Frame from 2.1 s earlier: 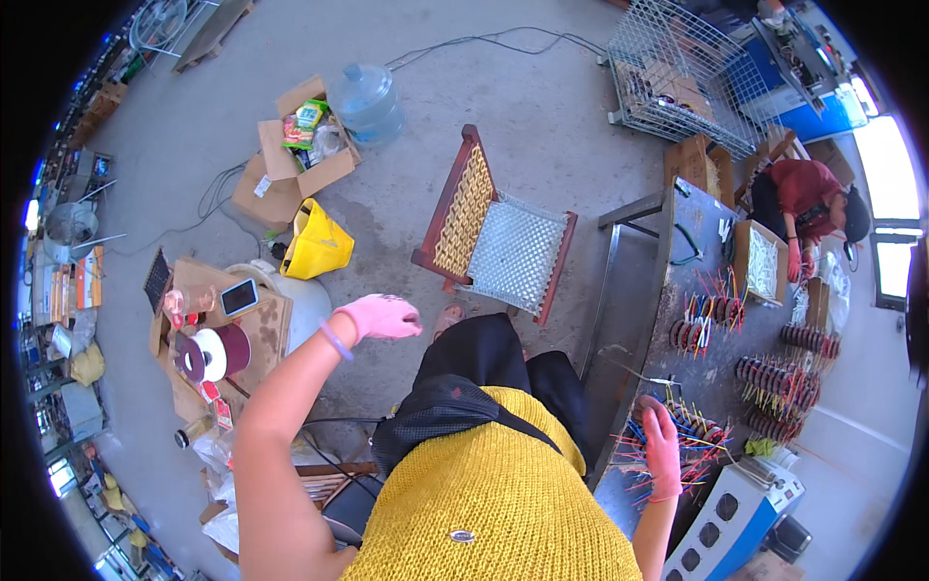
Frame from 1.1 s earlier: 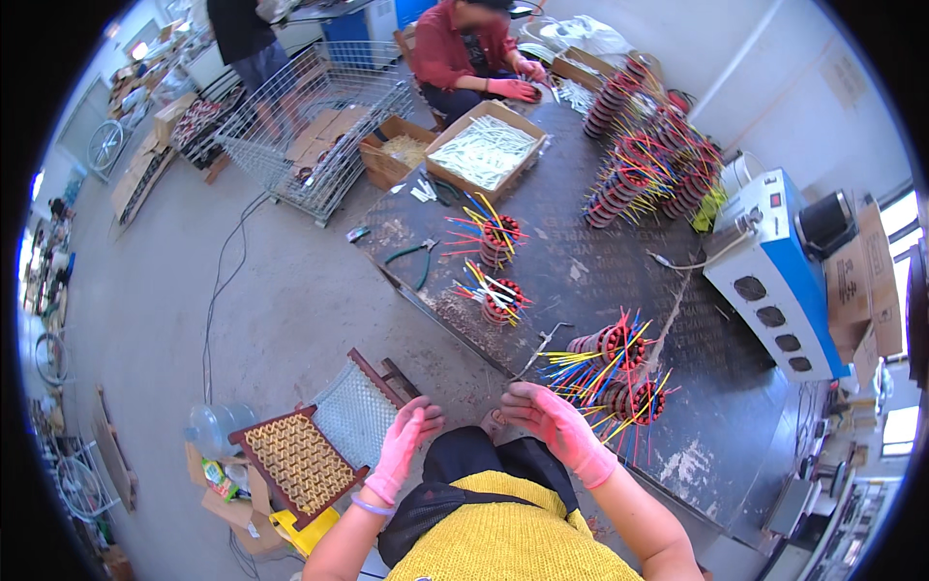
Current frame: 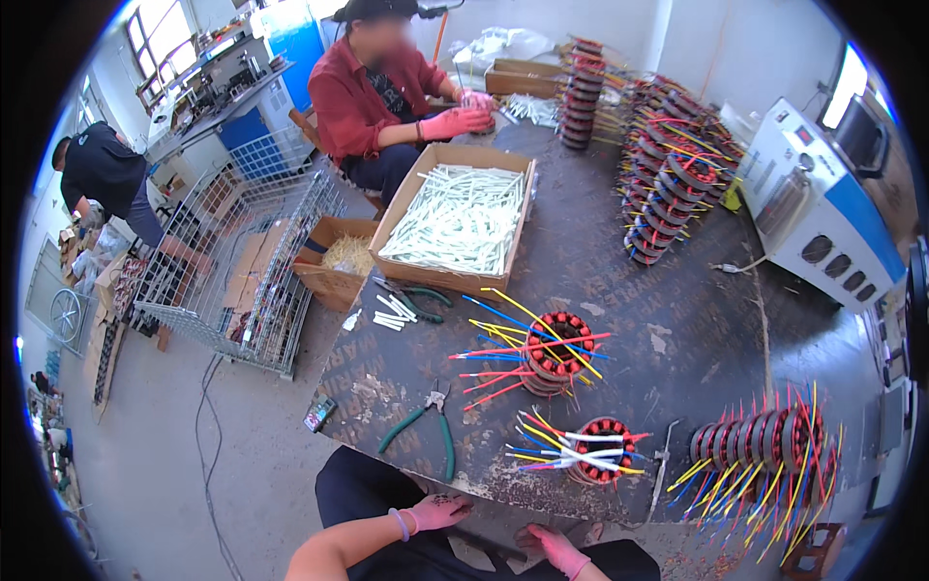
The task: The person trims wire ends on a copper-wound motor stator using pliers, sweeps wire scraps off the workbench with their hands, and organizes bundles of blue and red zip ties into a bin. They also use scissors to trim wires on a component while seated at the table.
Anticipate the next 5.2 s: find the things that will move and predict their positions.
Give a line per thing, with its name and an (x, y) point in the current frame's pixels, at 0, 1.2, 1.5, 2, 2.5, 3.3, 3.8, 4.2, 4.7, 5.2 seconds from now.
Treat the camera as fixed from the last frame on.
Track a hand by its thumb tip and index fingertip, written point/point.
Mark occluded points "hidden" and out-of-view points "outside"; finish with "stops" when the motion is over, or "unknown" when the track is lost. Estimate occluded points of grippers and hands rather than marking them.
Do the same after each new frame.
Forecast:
wooden chair with woven seat: (486, 549) hidden hidden hidden hidden hidden hidden outside stops
left hand: (466, 515)/(469, 503) (347, 509)/(331, 509) (328, 516)/(323, 530) outside outside outside outside outside (456, 544)/(479, 519) (447, 467)/(460, 444)
right hand: (528, 525)/(515, 531) (541, 551)/(531, 544) (553, 513)/(520, 513) (499, 545)/(470, 547) unknown

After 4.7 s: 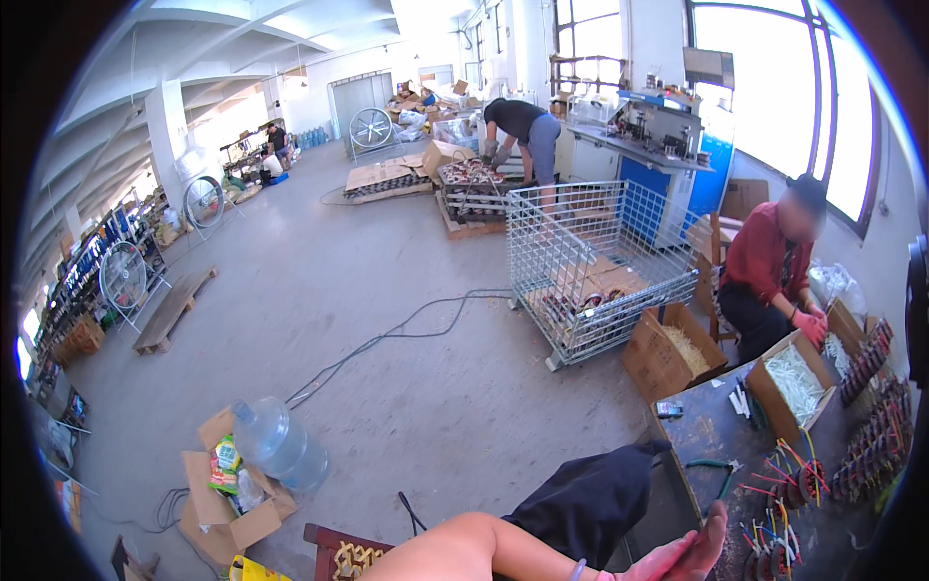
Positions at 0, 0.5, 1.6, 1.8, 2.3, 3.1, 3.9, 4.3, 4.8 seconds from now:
left hand: (713, 537)/(728, 533) (704, 503)/(713, 498) outside outside outside outside (735, 569)/(740, 534) (742, 572)/(743, 548) (739, 544)/(742, 532)
right hand: (701, 532)/(722, 512) (733, 491)/(730, 473) outside outside outside outside outside outside outside

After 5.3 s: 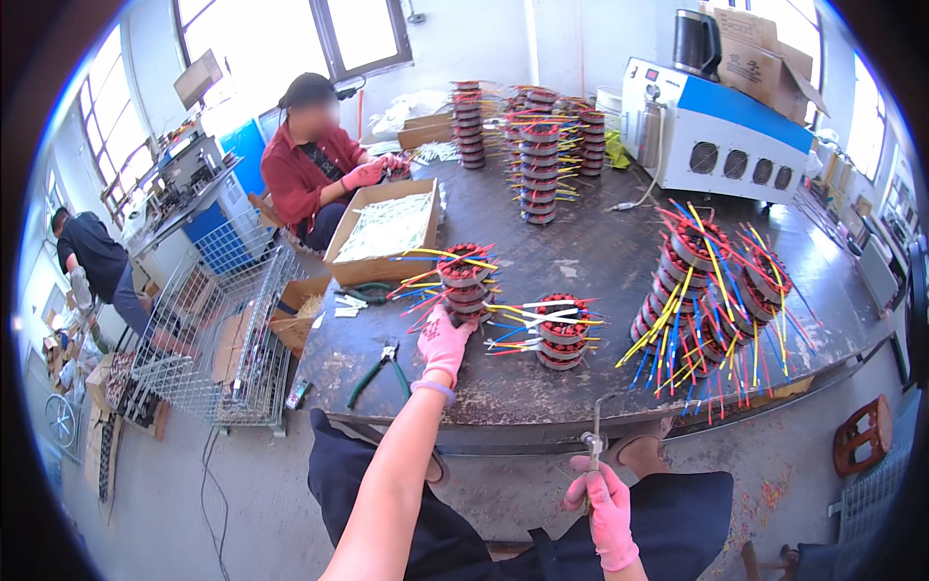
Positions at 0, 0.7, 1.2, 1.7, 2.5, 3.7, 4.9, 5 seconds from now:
metal gas torch with hose: (595, 449) (583, 440) (556, 433) (535, 432) (556, 450) (481, 488) (499, 480) (503, 481)
stator stack with colored wires: (464, 285) (464, 264) stops
cardboard box of white sleeves: (386, 231) (386, 231) (385, 234) (368, 234) stops
left hand: (470, 324)/(442, 311) (376, 290)/(369, 278) (347, 270)/(337, 264) (327, 270)/(320, 264) (306, 361)/(294, 337) (432, 432)/(455, 437) (390, 405)/(382, 386) (343, 381)/(331, 366)
right hand: (593, 475)/(572, 463) (573, 461)/(557, 454) (552, 450)/(538, 445) (533, 456)/(520, 449) (565, 470)/(543, 467) (496, 510)/(469, 505) (511, 500)/(485, 499) (514, 500)/(488, 498)

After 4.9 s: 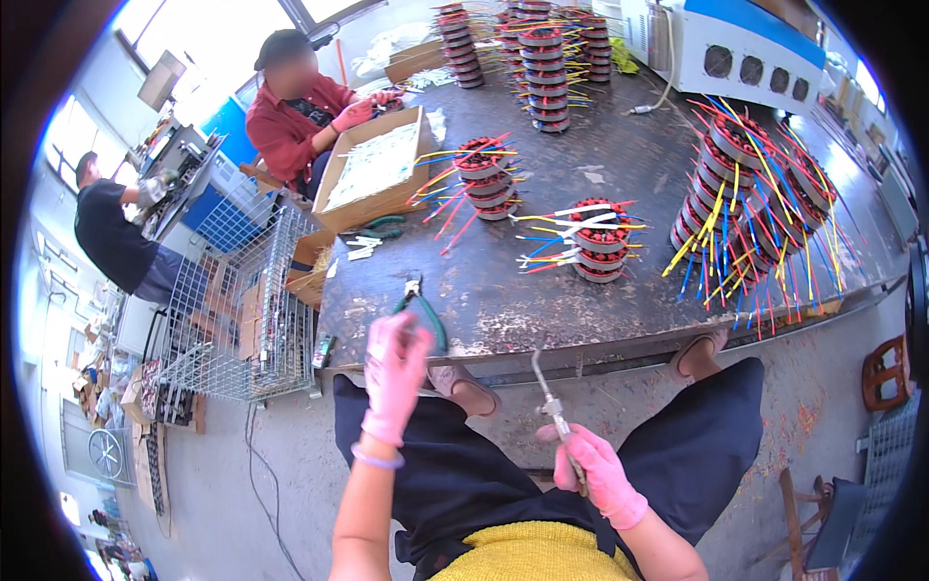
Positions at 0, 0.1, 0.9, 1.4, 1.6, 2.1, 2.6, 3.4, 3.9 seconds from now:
metal gas torch with hose: (556, 414) (559, 415) (565, 416) (548, 426) stops
small green lighter: (322, 350) (326, 348) (357, 335) (483, 372) (487, 375) (491, 374) (491, 372) (490, 374) (471, 367)
left hand: (425, 343)/(414, 324) (371, 325)/(355, 312) (361, 344)/(358, 324) (502, 377)/(489, 350) (505, 380)/(487, 358) (500, 382)/(489, 358) (507, 381)/(488, 359) (510, 381)/(489, 359) (476, 366)/(472, 352)
right hand: (571, 436)/(541, 436) (574, 435)/(545, 435) (571, 440)/(554, 442) (555, 451)/(538, 447) stops

